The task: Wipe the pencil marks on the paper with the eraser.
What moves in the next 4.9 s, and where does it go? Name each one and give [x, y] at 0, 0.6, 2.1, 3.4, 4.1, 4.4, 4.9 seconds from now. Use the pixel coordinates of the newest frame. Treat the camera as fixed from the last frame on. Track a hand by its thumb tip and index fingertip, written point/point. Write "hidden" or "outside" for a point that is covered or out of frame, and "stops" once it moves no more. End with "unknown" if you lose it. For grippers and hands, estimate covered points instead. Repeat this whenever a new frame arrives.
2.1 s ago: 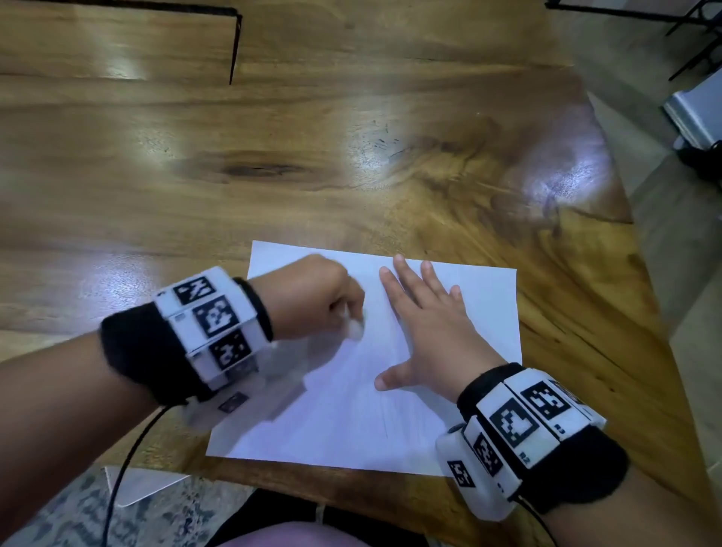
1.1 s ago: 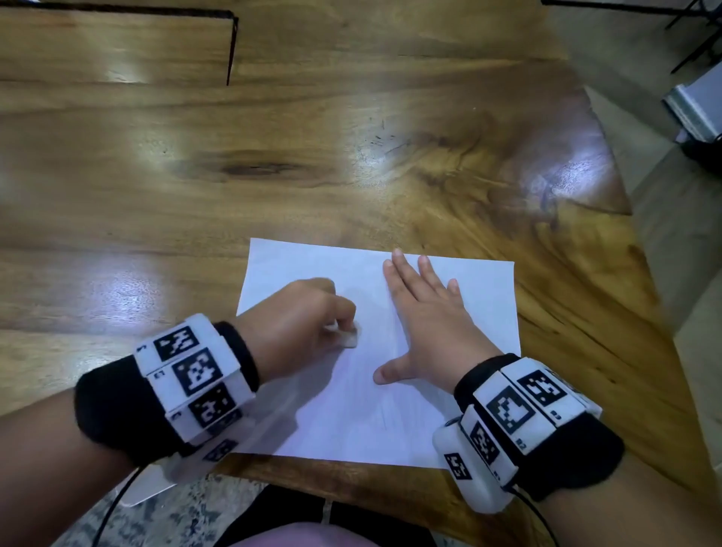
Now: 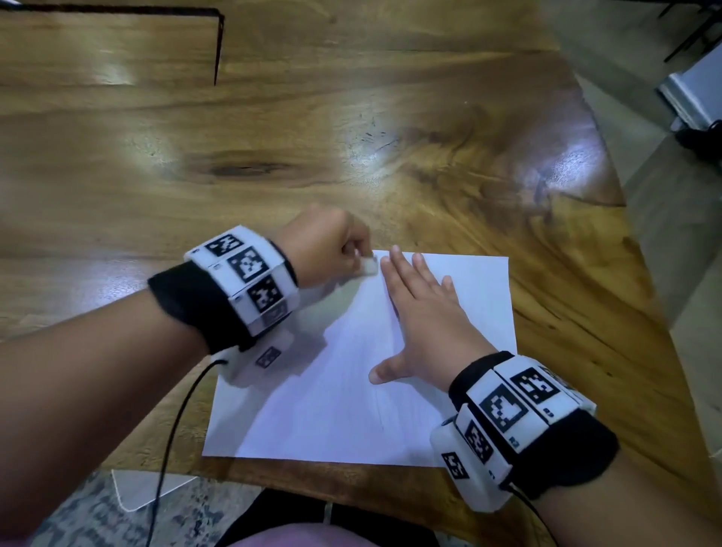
small white eraser: [368, 266] [367, 296] [348, 320] [338, 351] [344, 423] [356, 373] [351, 355]
left hand: [368, 268]/[369, 264] [372, 291]/[367, 291] [363, 316]/[361, 306] [344, 348]/[344, 348] [349, 423]/[353, 426] [360, 366]/[347, 370] [348, 342]/[358, 344]
right hand: [364, 378]/[383, 251] [365, 378]/[383, 253] [369, 392]/[362, 269] [369, 396]/[362, 267] [368, 396]/[363, 267] [368, 396]/[363, 267] [382, 381]/[396, 256]

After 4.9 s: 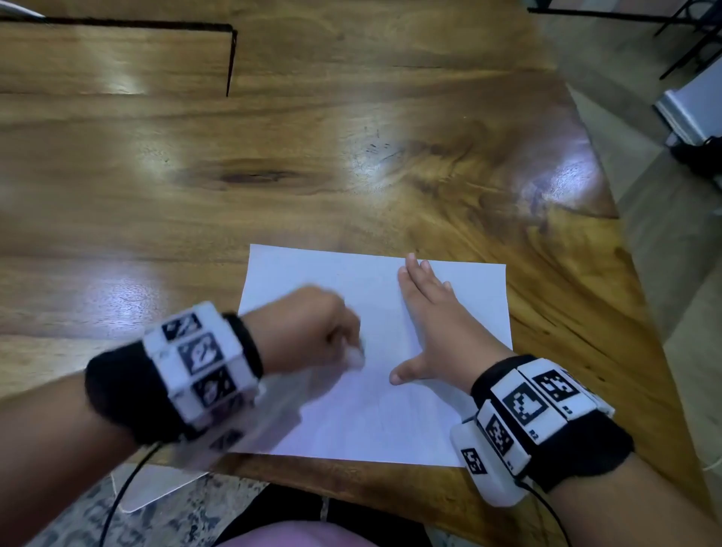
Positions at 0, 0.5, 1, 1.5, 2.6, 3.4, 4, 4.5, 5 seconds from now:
small white eraser: [354, 356] [370, 356] [367, 381] [357, 397] [373, 407] [379, 433] [375, 356] [364, 353] [362, 363]
left hand: [352, 344]/[361, 345] [382, 355]/[371, 363] [377, 380]/[370, 385] [365, 395]/[361, 399] [378, 410]/[381, 416] [394, 427]/[397, 430] [386, 353]/[385, 355] [375, 352]/[368, 358] [364, 358]/[359, 357]
right hand: [383, 383]/[398, 262] [381, 381]/[400, 263] [377, 383]/[400, 263] [377, 384]/[400, 264] [388, 359]/[400, 265] stops

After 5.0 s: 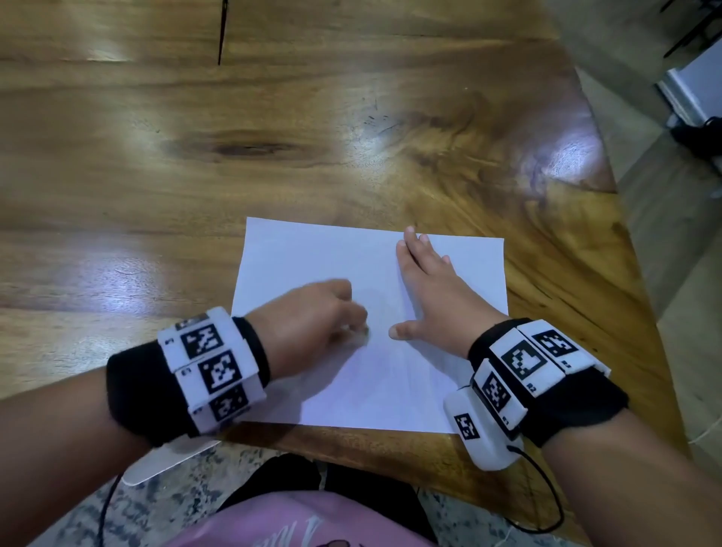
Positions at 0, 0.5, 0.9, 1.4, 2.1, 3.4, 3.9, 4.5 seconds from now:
small white eraser: [360, 334] [365, 346] [357, 318] [356, 329] [295, 322] [330, 279] [333, 257] [324, 303]
white sheet of paper: [368, 326] [367, 325] [367, 325] [368, 326] [315, 322] stops
left hand: [362, 329]/[358, 329] [367, 347]/[365, 355] [365, 312]/[363, 315] [357, 325]/[365, 325] [300, 313]/[319, 280] [337, 272]/[337, 264] [344, 254]/[339, 249] [337, 300]/[328, 297]
right hand: [384, 330]/[399, 238] [385, 331]/[398, 238] [385, 331]/[398, 238] [382, 331]/[397, 237] [347, 357]/[367, 242] [343, 336]/[350, 225] [342, 336]/[350, 224] [355, 338]/[364, 225]

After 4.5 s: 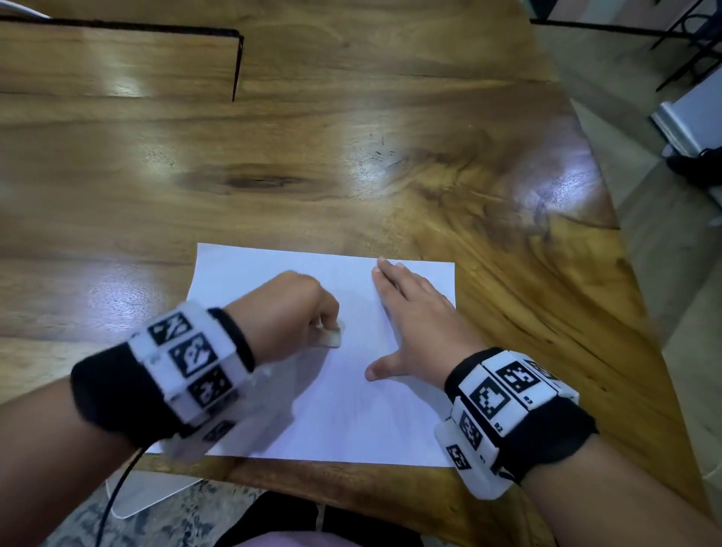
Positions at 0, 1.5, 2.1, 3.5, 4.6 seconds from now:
small white eraser: [331, 337] [351, 306] [349, 300] [325, 352] [340, 382]
left hand: [344, 335]/[335, 331] [360, 308]/[358, 299] [360, 298]/[359, 279] [338, 352]/[335, 349] [336, 382]/[330, 377]

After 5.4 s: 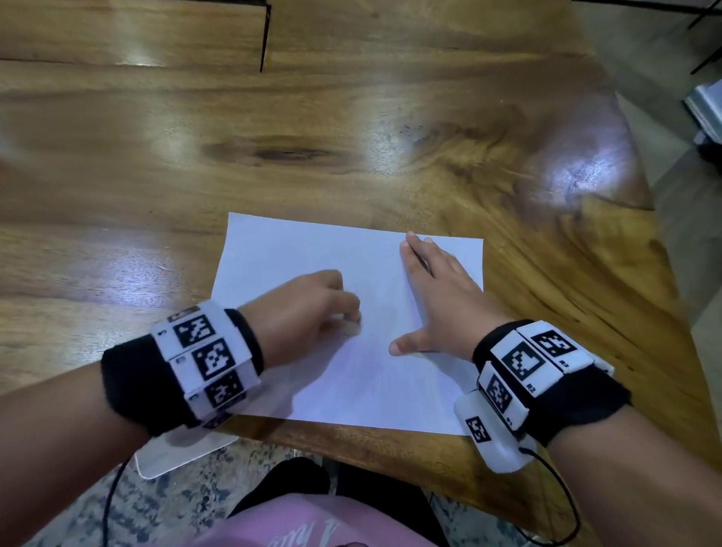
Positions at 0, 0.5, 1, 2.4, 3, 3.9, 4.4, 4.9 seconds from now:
small white eraser: [351, 326] [356, 339] [376, 390] [390, 270] [402, 237] [404, 246] [386, 305] [401, 288]
left hand: [356, 327]/[353, 331] [360, 342]/[357, 348] [382, 390]/[379, 398] [386, 262]/[395, 258] [405, 232]/[405, 227] [411, 240]/[406, 236] [395, 301]/[385, 302] [410, 284]/[402, 281]
right hand: [383, 348]/[401, 236] [383, 349]/[401, 235] [381, 348]/[401, 235] [396, 339]/[415, 234] [396, 339]/[415, 233] [397, 340]/[414, 234] [404, 332]/[431, 236] [401, 336]/[433, 237]

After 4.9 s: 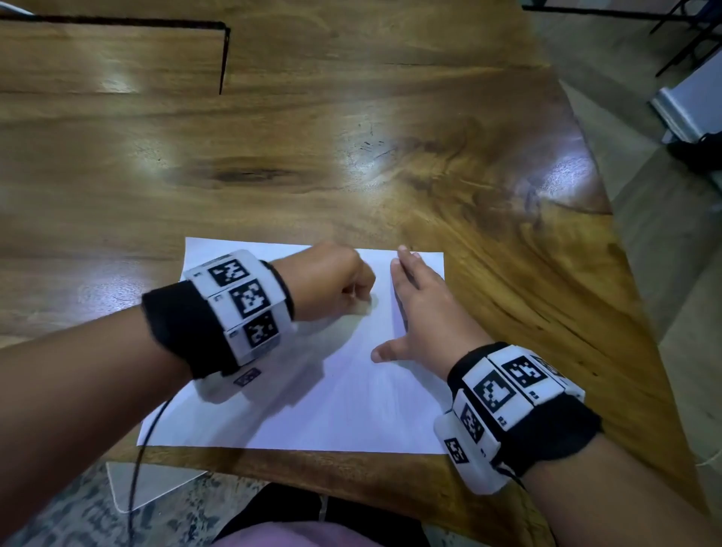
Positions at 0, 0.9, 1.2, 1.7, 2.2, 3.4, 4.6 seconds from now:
small white eraser: [362, 306] [341, 371] [351, 315] [345, 351] [356, 346] [329, 420] [348, 422]
left hand: [371, 301]/[363, 298] [341, 364]/[337, 370] [359, 308]/[350, 315] [358, 341]/[354, 334] [365, 344]/[357, 351] [335, 409]/[340, 421] [362, 411]/[361, 417]
right hand: [365, 354]/[394, 252] [364, 354]/[393, 253] [364, 353]/[393, 252] [371, 366]/[379, 262] stops

